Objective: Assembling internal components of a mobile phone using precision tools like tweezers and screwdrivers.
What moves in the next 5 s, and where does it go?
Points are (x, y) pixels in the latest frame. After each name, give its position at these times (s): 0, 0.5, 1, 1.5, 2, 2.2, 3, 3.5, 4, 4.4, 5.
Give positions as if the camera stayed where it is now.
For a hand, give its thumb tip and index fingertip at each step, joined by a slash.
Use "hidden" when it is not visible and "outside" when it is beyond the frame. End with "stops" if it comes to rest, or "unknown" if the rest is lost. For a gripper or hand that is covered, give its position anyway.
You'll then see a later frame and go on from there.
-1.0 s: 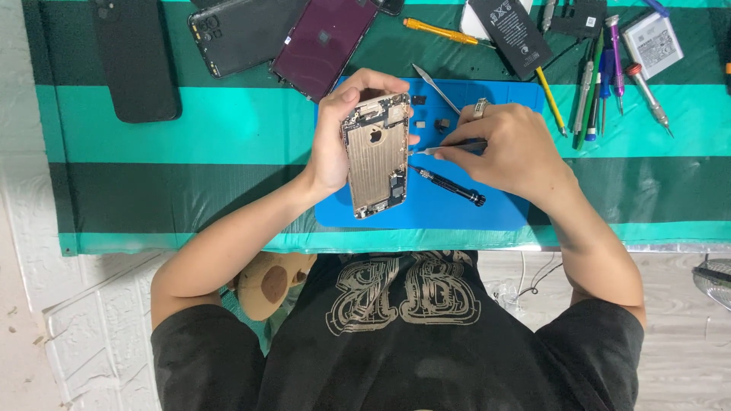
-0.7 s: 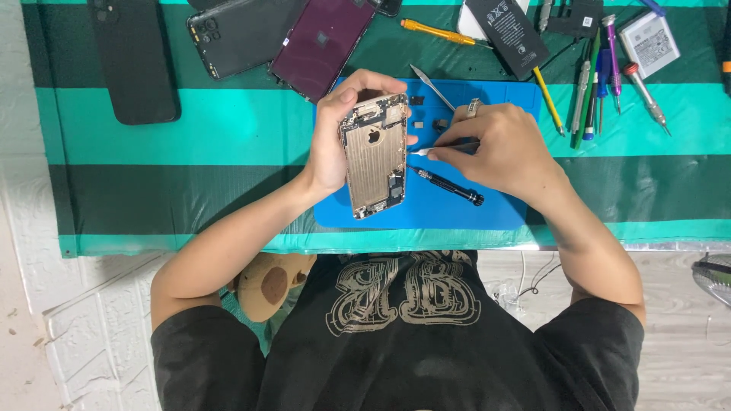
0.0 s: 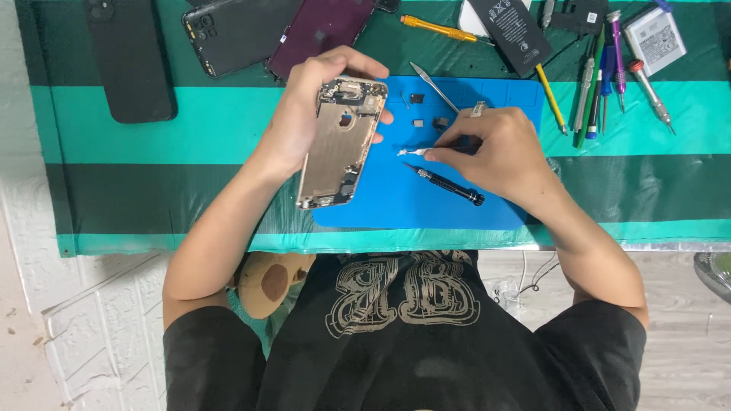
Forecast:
gold phone housing: (342, 143) (384, 141) (403, 150) (407, 151) (407, 152) (406, 151) (407, 151) (404, 153) (403, 154) stops
black tweezers: (448, 147) (489, 133) (484, 134) (488, 131) (488, 131) (488, 131) (500, 118) (498, 115) (494, 118) (484, 126) (476, 131)
small metal bracket: (402, 152) (432, 123) (428, 121) (433, 118) (434, 119) (434, 119) (437, 114) (435, 111) (433, 113) (430, 115) (423, 118)
left hand: (343, 58)/(384, 78) (337, 72)/(415, 73) (411, 142)/(404, 101) (413, 143)/(416, 103) (414, 142)/(417, 101) (413, 139)/(414, 97) (413, 139)/(418, 93) (413, 140)/(419, 97) (412, 142)/(418, 101) (410, 140)/(414, 101) (411, 131)/(408, 105)
right hand: (424, 153)/(436, 152) (453, 135)/(468, 129) (451, 134)/(466, 125) (452, 129)/(468, 121) (454, 130)/(469, 121) (452, 132)/(470, 122) (461, 122)/(482, 110) (459, 122)/(479, 105) (453, 120)/(475, 110) (448, 120)/(464, 122) (440, 124)/(457, 123)

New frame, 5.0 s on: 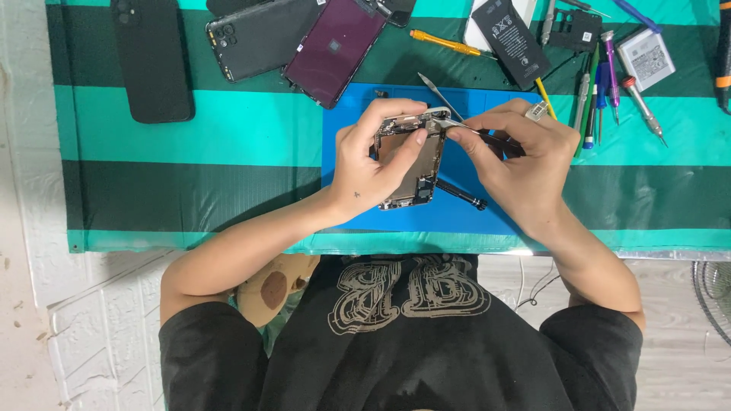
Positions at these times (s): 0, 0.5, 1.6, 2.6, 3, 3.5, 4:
gold phone housing: (411, 159) (410, 160) (409, 163) (400, 179) (404, 173) stops
black tweezers: (482, 136) (479, 137) (470, 141) (531, 119) (519, 128) (512, 125) (515, 112)
left hand: (422, 134)/(420, 110) (426, 131)/(419, 113) (417, 126)/(414, 118) (415, 125)/(411, 130) (417, 122)/(415, 124) (408, 120)/(415, 123) (416, 129)/(419, 125)
right hand: (448, 128)/(464, 128) (448, 130)/(462, 130) (448, 145)/(465, 132) (502, 120)/(523, 114) (506, 133)/(522, 125) (509, 138)/(524, 132) (502, 112)/(518, 110)

